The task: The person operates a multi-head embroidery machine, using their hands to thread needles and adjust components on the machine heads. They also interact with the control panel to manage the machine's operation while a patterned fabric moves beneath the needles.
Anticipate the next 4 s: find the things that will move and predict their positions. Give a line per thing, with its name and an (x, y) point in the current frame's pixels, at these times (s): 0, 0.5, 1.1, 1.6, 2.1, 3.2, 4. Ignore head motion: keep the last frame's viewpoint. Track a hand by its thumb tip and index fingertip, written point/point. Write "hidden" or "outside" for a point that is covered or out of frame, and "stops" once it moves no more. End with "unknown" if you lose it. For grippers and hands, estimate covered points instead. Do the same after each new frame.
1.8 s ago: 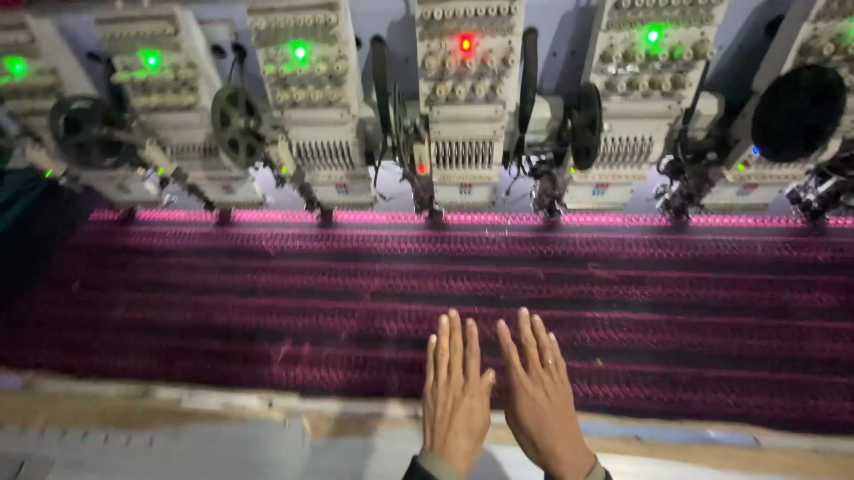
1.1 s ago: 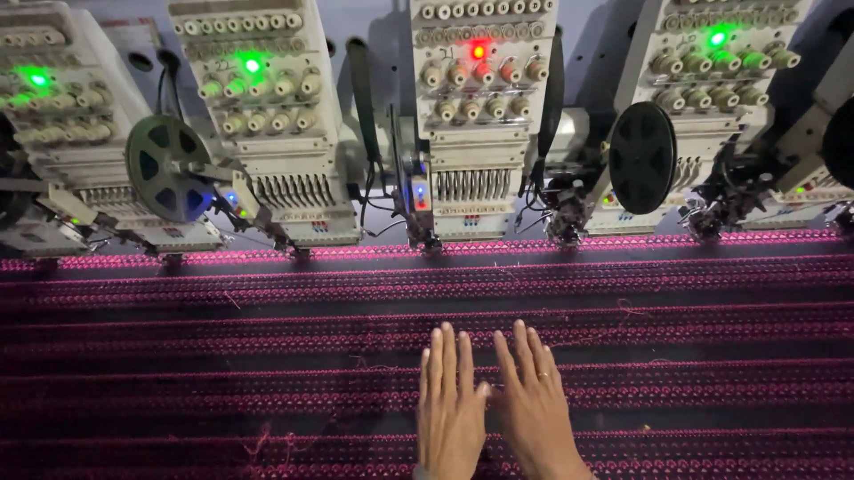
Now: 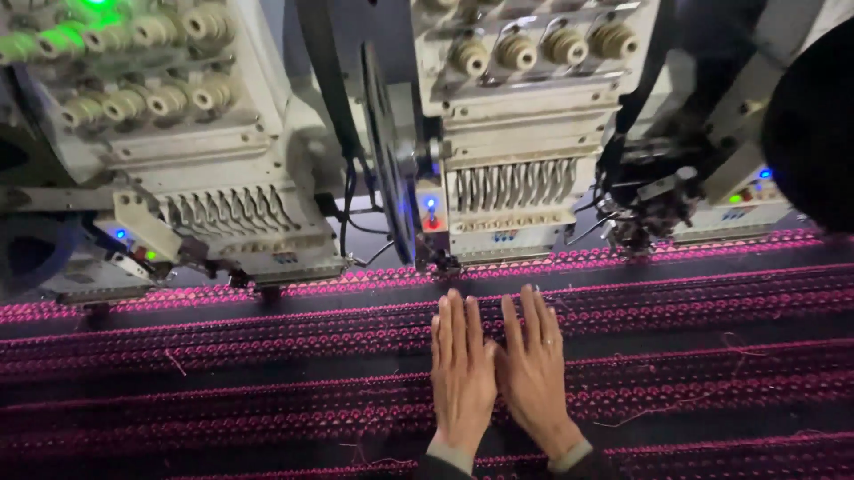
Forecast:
left hand: (491, 341)/(472, 300) (488, 318)/(472, 285) (473, 317)/(463, 291) (454, 267)/(461, 264) (454, 257)/(465, 265) (467, 257)/(454, 251) (490, 333)/(488, 326)
right hand: (496, 342)/(506, 299) (493, 319)/(502, 292) (488, 311)/(492, 291) (494, 308)/(495, 293) (490, 312)/(488, 295) (488, 313)/(489, 294) (476, 273)/(473, 256)

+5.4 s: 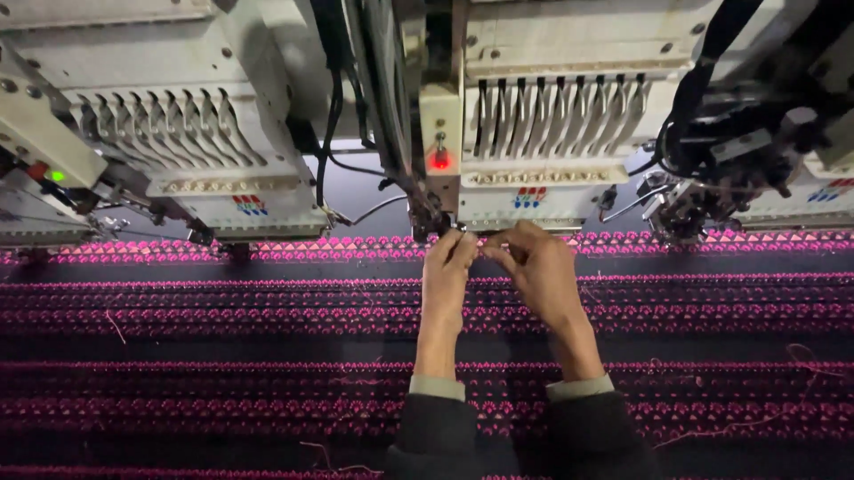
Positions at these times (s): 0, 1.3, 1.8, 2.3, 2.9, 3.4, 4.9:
thin embroidery thread: (480, 243) (479, 233) (476, 225) (481, 234) (476, 235) (475, 240) (478, 257)
left hand: (470, 240)/(475, 253) (468, 236)/(476, 245) (464, 239)/(469, 242) (466, 241)/(468, 245) (465, 240)/(467, 246) (483, 270)/(483, 274) (467, 267)/(475, 250)
right hand: (482, 253)/(485, 247) (488, 234)/(491, 232) (491, 223)/(491, 222) (487, 221)/(485, 224) (480, 229)/(481, 229) (481, 224)/(485, 229) (490, 263)/(484, 254)

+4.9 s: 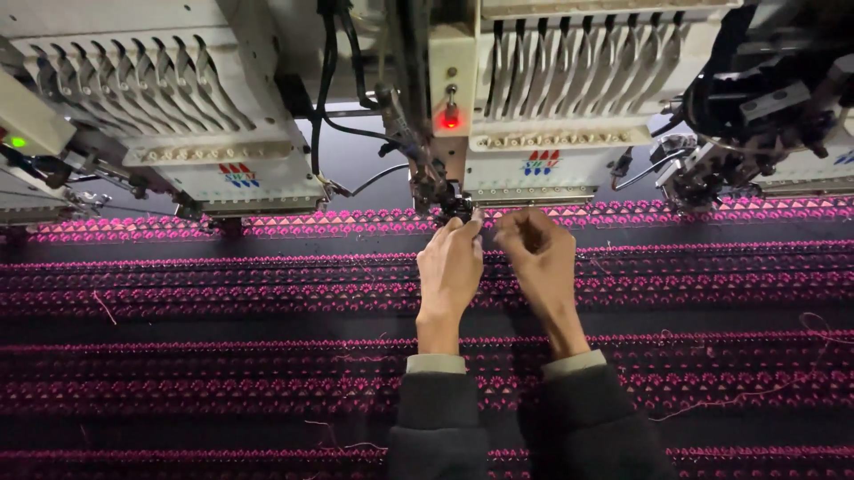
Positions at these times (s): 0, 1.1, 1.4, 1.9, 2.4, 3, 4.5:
thin embroidery thread: (488, 229) (482, 214) (481, 216) (481, 218) (488, 226) (503, 245) (478, 210)
left hand: (475, 240)/(483, 223) (469, 234)/(481, 221) (470, 235)/(481, 226) (470, 237)/(481, 221) (470, 234)/(480, 216) (475, 240)/(496, 238) (469, 228)/(479, 213)
right hand: (502, 236)/(496, 227) (496, 231)/(487, 215) (488, 230)/(479, 208) (480, 224)/(473, 202) (514, 230)/(500, 231) (506, 245)/(510, 241) (491, 238)/(472, 206)

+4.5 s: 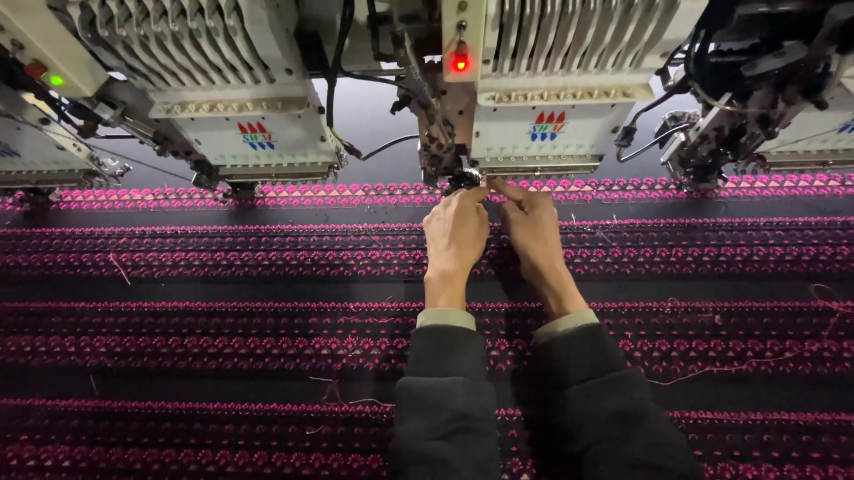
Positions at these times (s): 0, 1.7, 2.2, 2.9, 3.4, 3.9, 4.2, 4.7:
thin embroidery thread: (487, 187) (500, 213) hidden hidden (549, 196) (564, 219) (521, 169) (508, 232)
left hand: (477, 206)/(488, 193) (479, 234)/(505, 252) (515, 311)/(541, 341) (425, 244)/(442, 242) (542, 234)/(536, 265) (516, 237)/(530, 184) (541, 240)/(543, 279) (445, 243)/(439, 232)
right hand: (500, 210)/(481, 179) (513, 227)/(498, 215) unknown

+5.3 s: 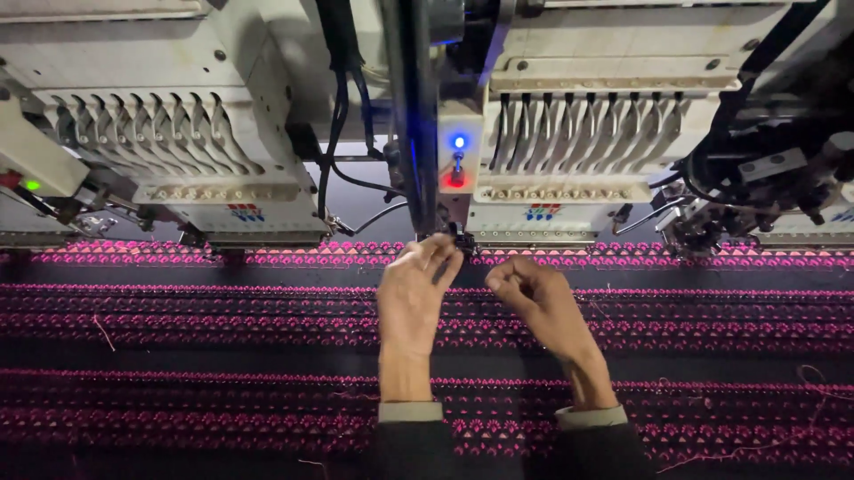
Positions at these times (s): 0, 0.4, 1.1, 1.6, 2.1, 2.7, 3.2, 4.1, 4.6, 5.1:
thin embroidery thread: (486, 276) (480, 276) (479, 261) (482, 265) (474, 253) (485, 255) (488, 259) (482, 259) (480, 245) (480, 243)
left hand: (416, 254)/(420, 266) (475, 283)/(483, 276) (469, 271)/(467, 271) (474, 271)/(469, 274) (455, 261)/(461, 249) (476, 263)/(480, 249) (487, 269)/(487, 256) (452, 260)/(459, 258) (470, 255)/(482, 241) (467, 254)/(479, 238)
right hand: (487, 282)/(485, 283) (481, 289)/(483, 288) (486, 271)/(482, 269) (489, 274)/(488, 268) (479, 256)/(481, 258) (482, 260)/(483, 260) (480, 268)/(483, 267) (481, 259)/(484, 259) (484, 250)/(487, 256) (482, 250)/(486, 257)

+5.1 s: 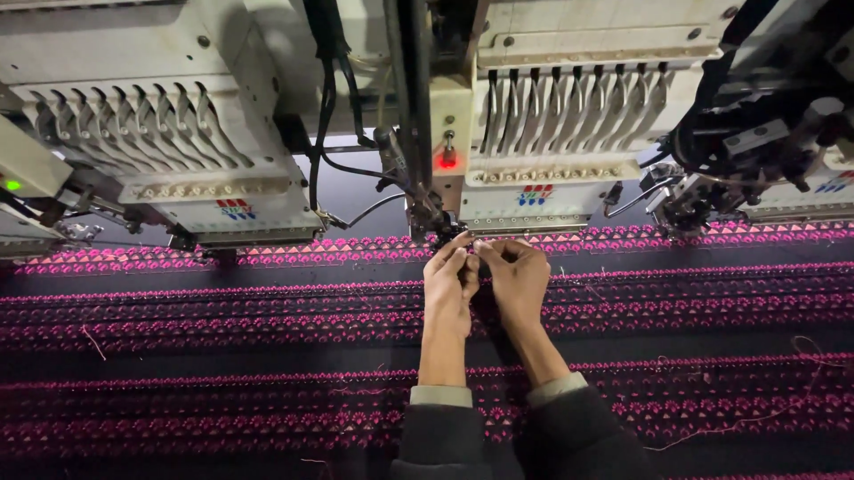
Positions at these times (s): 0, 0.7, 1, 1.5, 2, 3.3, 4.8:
thin embroidery thread: (474, 240) (474, 243) (475, 243) (473, 244) (473, 244) (473, 242) (472, 266)
left hand: (461, 252)/(472, 236) (458, 255)/(469, 237) (459, 255)/(470, 237) (459, 255)/(469, 237) (459, 254)/(470, 237) (459, 253)/(469, 237) (460, 270)/(467, 278)
right hand: (476, 246)/(480, 253) (478, 246)/(480, 260) (476, 245)/(481, 261) (474, 244)/(478, 257) (477, 245)/(479, 255) (477, 244)/(479, 259) (480, 274)/(479, 273)

